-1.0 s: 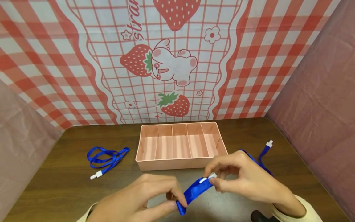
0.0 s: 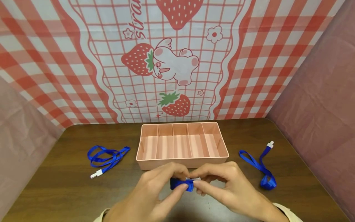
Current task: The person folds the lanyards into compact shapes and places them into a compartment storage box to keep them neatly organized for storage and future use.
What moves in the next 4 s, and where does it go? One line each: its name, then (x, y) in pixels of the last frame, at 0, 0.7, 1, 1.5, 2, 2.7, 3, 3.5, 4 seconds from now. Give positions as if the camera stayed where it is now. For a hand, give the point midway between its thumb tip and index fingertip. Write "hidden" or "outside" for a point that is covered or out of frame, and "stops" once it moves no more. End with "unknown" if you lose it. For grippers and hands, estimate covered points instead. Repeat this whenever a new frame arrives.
blue lanyard with white clip: (185, 184) (186, 181) (188, 179) (193, 182) (194, 185) (194, 189) (192, 187) (192, 188) (189, 195)
left hand: (193, 181) (192, 176) (195, 173) (193, 181) (197, 188) (196, 198) (192, 192) (189, 193) (193, 190)
right hand: (196, 181) (197, 179) (201, 179) (205, 180) (206, 178) (205, 181) (201, 184) (204, 187) (203, 195)

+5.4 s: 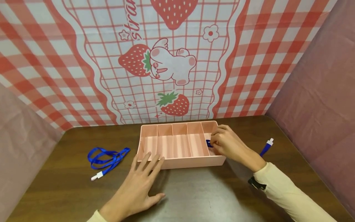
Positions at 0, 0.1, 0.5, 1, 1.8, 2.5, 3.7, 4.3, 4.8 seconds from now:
blue lanyard with white clip: (265, 150) (265, 150) (265, 150) (265, 150) (263, 167) (268, 165) (203, 176) (195, 178) (198, 171)
left hand: (168, 175) (168, 175) (168, 175) (168, 175) (168, 175) (167, 172) (192, 176) (182, 179) (167, 173)
right hand: (217, 143) (216, 144) (218, 151) (237, 147) (268, 149) (265, 138) (195, 176) (203, 181) (212, 172)

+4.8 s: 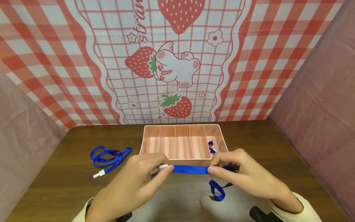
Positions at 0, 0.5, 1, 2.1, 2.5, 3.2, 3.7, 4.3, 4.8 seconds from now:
blue lanyard with white clip: (201, 170) (202, 163) (201, 156) (189, 141) (187, 138) (189, 132) (188, 150) (179, 155) (183, 153)
left hand: (171, 171) (162, 165) (153, 159) (129, 140) (123, 136) (122, 130) (113, 159) (107, 174) (123, 161)
right hand: (215, 172) (224, 164) (231, 156) (250, 141) (257, 140) (278, 134) (273, 133) (259, 133) (250, 135)

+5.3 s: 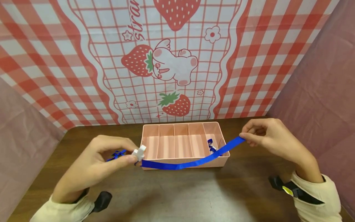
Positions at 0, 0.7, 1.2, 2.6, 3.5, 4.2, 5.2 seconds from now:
blue lanyard with white clip: (186, 165) (192, 178) (199, 167) (198, 162) (202, 164) (203, 158) (204, 154)
left hand: (141, 158) (179, 165) (206, 162) (209, 162) (209, 163) (205, 163) (194, 161)
right hand: (244, 136) (226, 152) (213, 152) (209, 154) (212, 159) (222, 153) (233, 145)

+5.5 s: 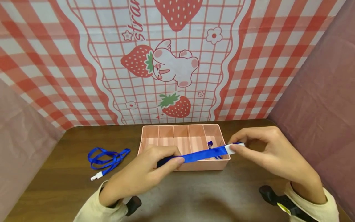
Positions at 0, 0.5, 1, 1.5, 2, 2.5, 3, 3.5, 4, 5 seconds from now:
blue lanyard with white clip: (200, 155) (197, 151) (201, 147) (202, 146) (203, 158) (199, 163) (198, 162) (192, 163) (184, 166) (185, 162)
left hand: (184, 164) (174, 159) (170, 158) (173, 153) (176, 177) (173, 188) (181, 175) (181, 157) (197, 161) (196, 155)
right hand: (234, 148) (236, 145) (245, 138) (245, 138) (242, 141) (231, 145) (223, 150) (214, 155) (195, 161) (195, 159)

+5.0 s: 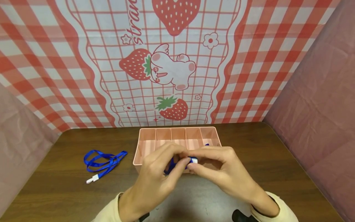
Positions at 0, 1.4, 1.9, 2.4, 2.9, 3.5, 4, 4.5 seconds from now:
blue lanyard with white clip: (182, 163) (192, 160) (193, 161) (192, 161) (189, 160) (194, 158) stops
left hand: (193, 156) (197, 164) (196, 163) (197, 162) (192, 159) (191, 157) (192, 164) (189, 163)
right hand: (192, 160) (201, 156) (201, 160) (204, 156) (208, 155) (209, 154) (212, 152) (214, 150)

